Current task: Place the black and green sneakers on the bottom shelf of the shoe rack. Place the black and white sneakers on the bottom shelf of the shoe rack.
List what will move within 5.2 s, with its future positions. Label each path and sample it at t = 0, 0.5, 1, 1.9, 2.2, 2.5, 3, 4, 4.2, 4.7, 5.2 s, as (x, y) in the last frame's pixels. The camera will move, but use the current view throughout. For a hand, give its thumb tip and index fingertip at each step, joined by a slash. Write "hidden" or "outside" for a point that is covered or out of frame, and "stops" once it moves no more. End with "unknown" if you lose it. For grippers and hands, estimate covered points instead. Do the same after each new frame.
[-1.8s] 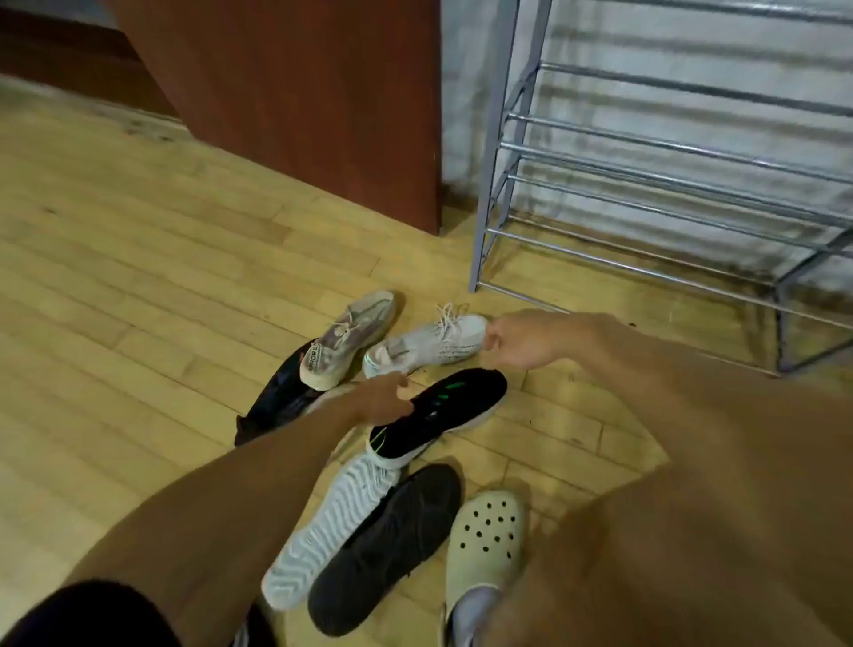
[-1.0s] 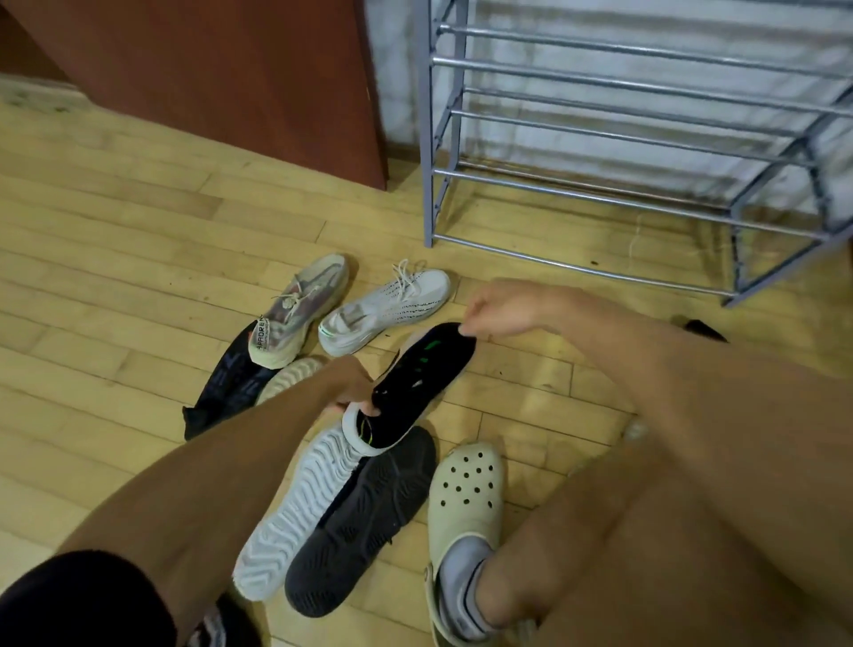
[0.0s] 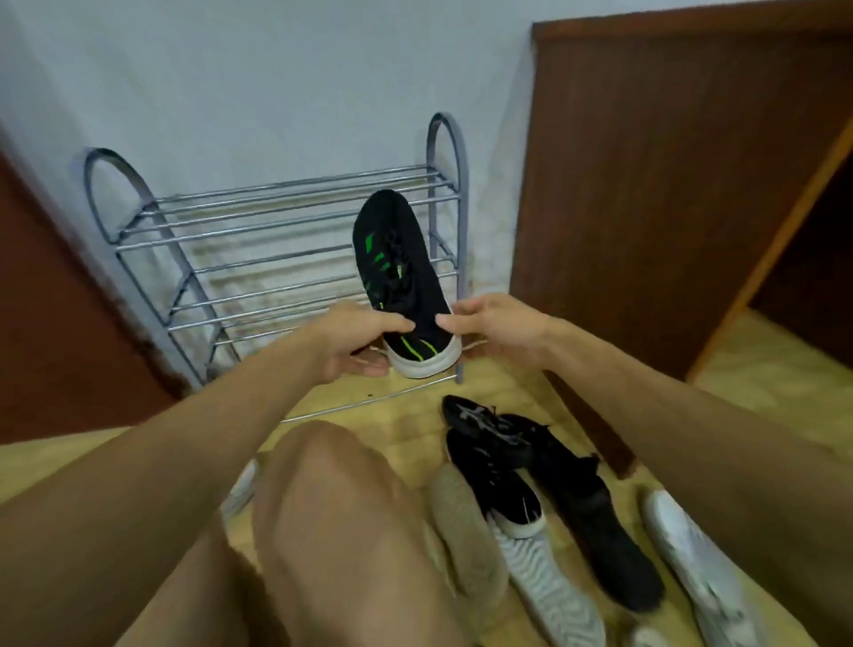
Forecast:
black and green sneaker: (404, 283) (516, 413) (471, 440) (457, 432) (432, 416) (413, 397) (408, 368) stops
black and green sneaker: (496, 483) (496, 483) (518, 490) (539, 478) (486, 415) (452, 376) (436, 352) (442, 363) stops
black and white sneaker: (485, 427) (485, 427) (485, 427) (485, 427) (485, 427) (485, 427) (485, 427) (498, 448) (501, 453) (486, 464) (379, 306)
left hand: (415, 326)/(409, 330) (513, 455)/(509, 448) (469, 472)/(460, 469) (468, 458)/(461, 454) (436, 438)/(427, 436) (412, 418)/(408, 420) (406, 385)/(403, 385) (484, 437)/(478, 442) (482, 450)/(477, 456) (456, 448)/(458, 449) (401, 355)/(394, 352)
right hand: (433, 322)/(428, 333) (565, 428)/(557, 448) (521, 502)/(542, 493) (570, 496)/(576, 491) (519, 449)/(525, 445) (477, 406)/(482, 407) (453, 380)/(458, 378) (521, 435)/(539, 437) (523, 444)/(534, 447) (504, 467)/(513, 465) (414, 343)/(408, 338)

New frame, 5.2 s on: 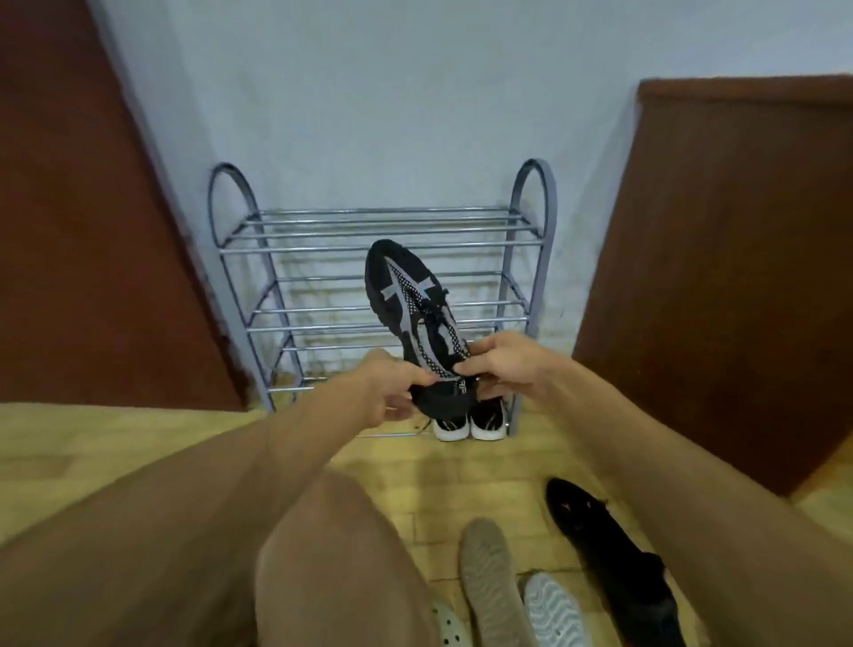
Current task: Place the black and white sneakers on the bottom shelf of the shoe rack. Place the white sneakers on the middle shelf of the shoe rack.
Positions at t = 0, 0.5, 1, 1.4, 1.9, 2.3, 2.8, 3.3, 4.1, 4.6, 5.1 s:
black and white sneaker: (420, 327) (85, 280) (16, 538) outside outside outside outside (286, 477) (354, 390) (359, 391) (359, 386)
black and white sneaker: hidden hidden hidden outside outside outside outside (127, 513) (313, 388) (324, 387) (321, 388)
left hand: (437, 384)/(430, 379) (147, 362)/(123, 345) (24, 583)/(28, 573) outside outside outside outside (164, 557)/(166, 549) (308, 417)/(304, 411) (314, 409)/(313, 406) (278, 426)/(278, 428)
right hand: (454, 374)/(447, 367) (180, 347)/(186, 336) (90, 578)/(102, 552) outside outside outside outside (299, 493)/(315, 474) (359, 408)/(364, 412) (362, 408)/(369, 408) (316, 417)/(323, 412)

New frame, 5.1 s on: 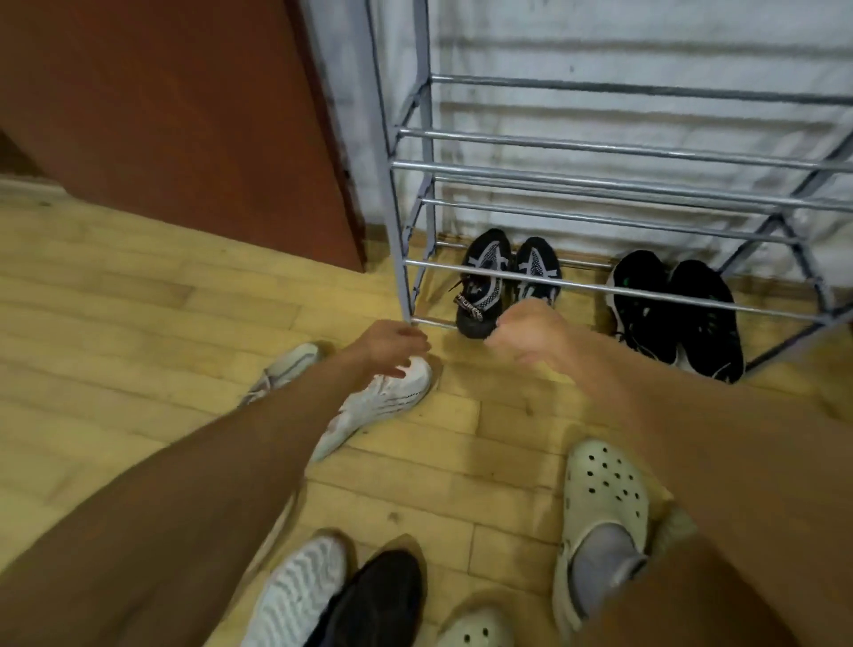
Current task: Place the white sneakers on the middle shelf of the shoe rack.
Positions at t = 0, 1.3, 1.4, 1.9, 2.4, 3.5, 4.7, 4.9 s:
white sneaker: (377, 400) (362, 406) (361, 412) (381, 452) (367, 308) outside outside outside
left hand: (431, 342)/(427, 341) (301, 430)/(292, 401) (312, 441)/(287, 403) (368, 517)/(362, 514) (365, 463)/(369, 429) outside outside outside
right hand: (488, 342)/(494, 332) (420, 458)/(428, 445) (427, 465)/(431, 450) (424, 488)/(426, 480) (399, 439)/(415, 430) outside outside outside

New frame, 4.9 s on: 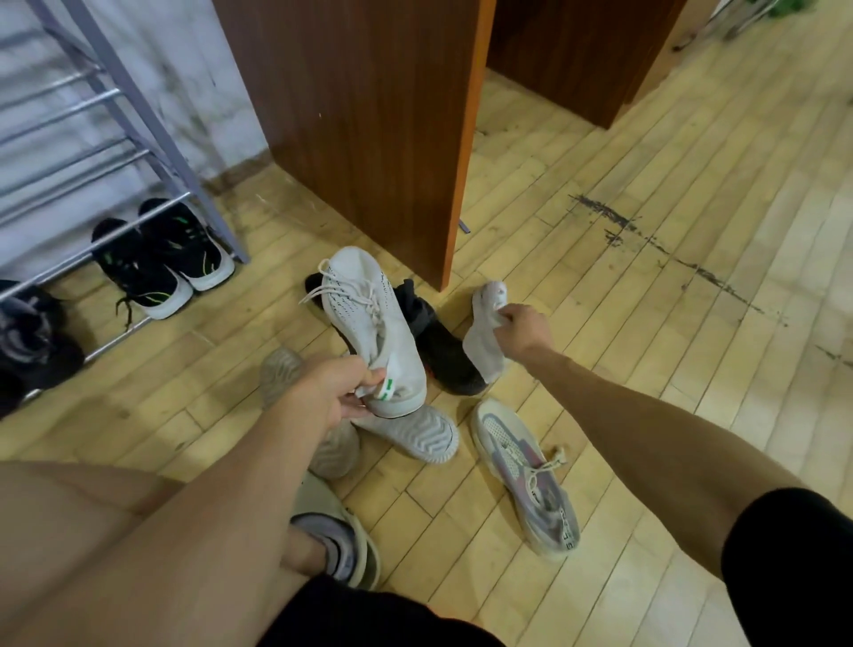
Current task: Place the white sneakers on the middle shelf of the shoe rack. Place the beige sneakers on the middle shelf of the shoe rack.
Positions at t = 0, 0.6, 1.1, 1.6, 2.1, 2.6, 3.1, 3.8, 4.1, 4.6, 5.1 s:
white sneaker: (373, 331) (333, 361) (329, 332) (213, 292) (32, 223) (32, 191) (43, 200) stops
white sneaker: (486, 334) (451, 357) (450, 349) (335, 277) (97, 180) (87, 162) (105, 173) stops
beige sneaker: (312, 414) (312, 414) (312, 414) (312, 414) (312, 414) (312, 414) (312, 414) (312, 414) (312, 414) (317, 406) (341, 374)
left hand: (386, 382)/(378, 377) (346, 410)/(341, 403) (352, 372)/(350, 371) (242, 335)/(232, 335) (51, 259)/(22, 257) (51, 207)/(38, 216) (48, 216)/(46, 224) (319, 379)/(315, 383) (302, 396)/(294, 390) (261, 397)/(253, 395) (246, 387)/(255, 391)
right hand: (505, 327)/(492, 319) (450, 394)/(478, 400) (461, 387)/(479, 393) (366, 313)/(385, 306) (152, 218)/(173, 213) (128, 181)/(145, 178) (157, 192)/(172, 195) (387, 344)/(398, 349) (350, 429)/(364, 425) (309, 444)/(327, 415) (332, 401)/(341, 380)

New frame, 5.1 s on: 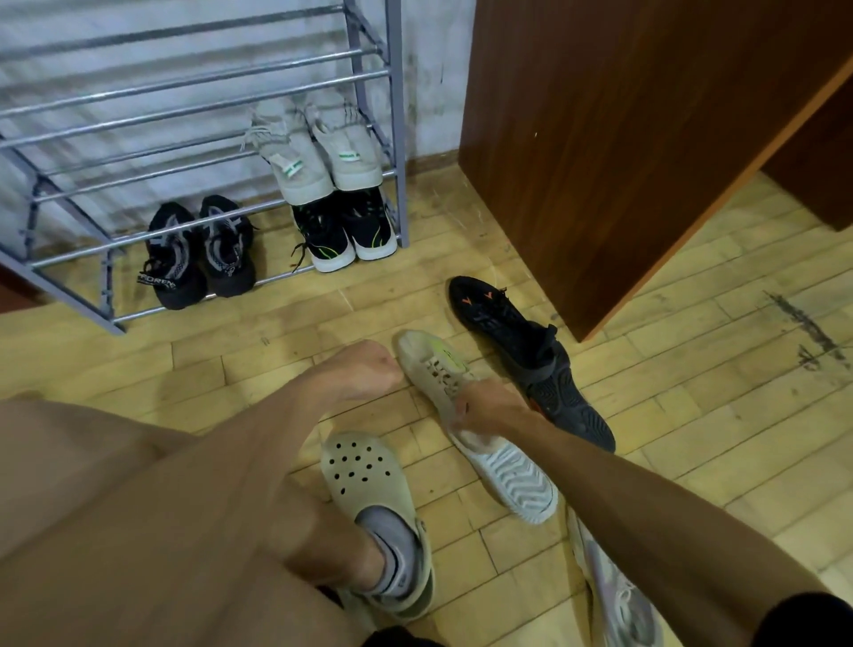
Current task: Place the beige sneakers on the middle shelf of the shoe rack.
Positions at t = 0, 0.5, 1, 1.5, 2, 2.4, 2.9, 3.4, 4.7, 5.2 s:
beige sneaker: (444, 383) (454, 396) (365, 241) outside outside (61, 488) (83, 475) (58, 492) (109, 344) (169, 206)
beige sneaker: hidden hidden hidden (12, 615) (12, 615) outside (12, 618) (58, 630) outside (75, 227)
left hand: (397, 374)/(401, 380) (395, 373)/(401, 370) (378, 275)/(351, 282) outside outside outside outside outside outside (78, 264)/(67, 267)
right hand: (451, 415)/(462, 397) (471, 420)/(492, 405) (371, 285)/(385, 278) outside outside outside/(10, 540) (5, 555)/(50, 511) outside/(31, 538) (78, 393)/(111, 367) (172, 230)/(180, 226)

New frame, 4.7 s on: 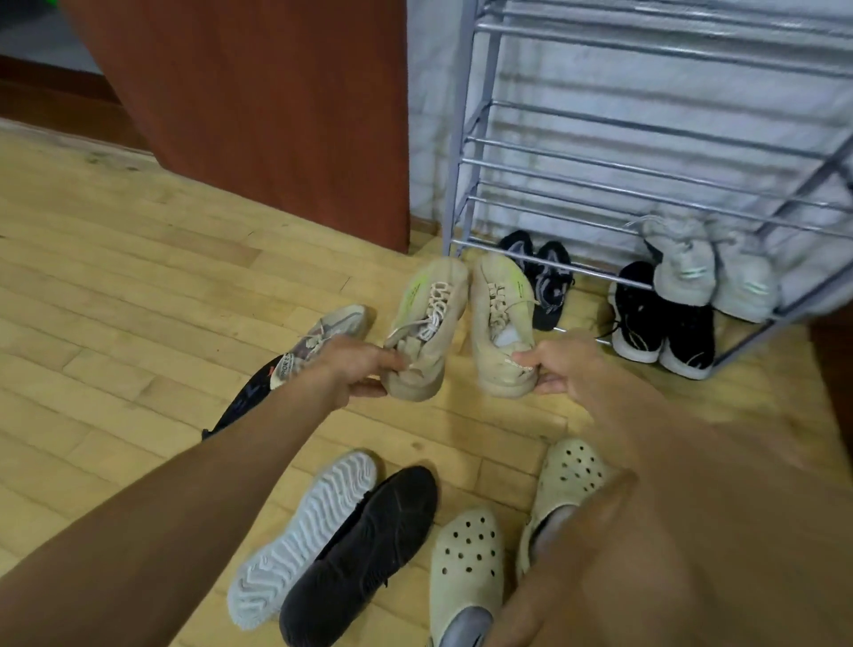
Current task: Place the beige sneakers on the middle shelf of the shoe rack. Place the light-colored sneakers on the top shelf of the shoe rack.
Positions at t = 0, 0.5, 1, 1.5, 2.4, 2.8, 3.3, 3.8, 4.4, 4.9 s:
beige sneaker: (504, 326) (593, 247) (587, 225) stops
beige sneaker: (425, 327) (527, 233) (541, 214) (531, 209) (531, 209) (531, 209) (531, 209) (531, 209) (531, 209) hidden
cream and grey sneaker: (320, 341) hidden hidden hidden (328, 337) (331, 338) (409, 328) (686, 179) outside outside
left hand: (411, 365)/(400, 356) (522, 261)/(509, 257) (540, 236)/(524, 239) (489, 243)/(485, 246) (304, 366)/(276, 371) (306, 359)/(281, 372) (380, 364)/(370, 366) (653, 260)/(617, 249) outside outside
right hand: (505, 360)/(521, 352) (595, 272)/(608, 273) (591, 236)/(591, 247) (556, 286)/(561, 284) (387, 381)/(384, 381) (423, 366)/(416, 362) (408, 340)/(431, 341) (668, 268)/(664, 249) outside outside

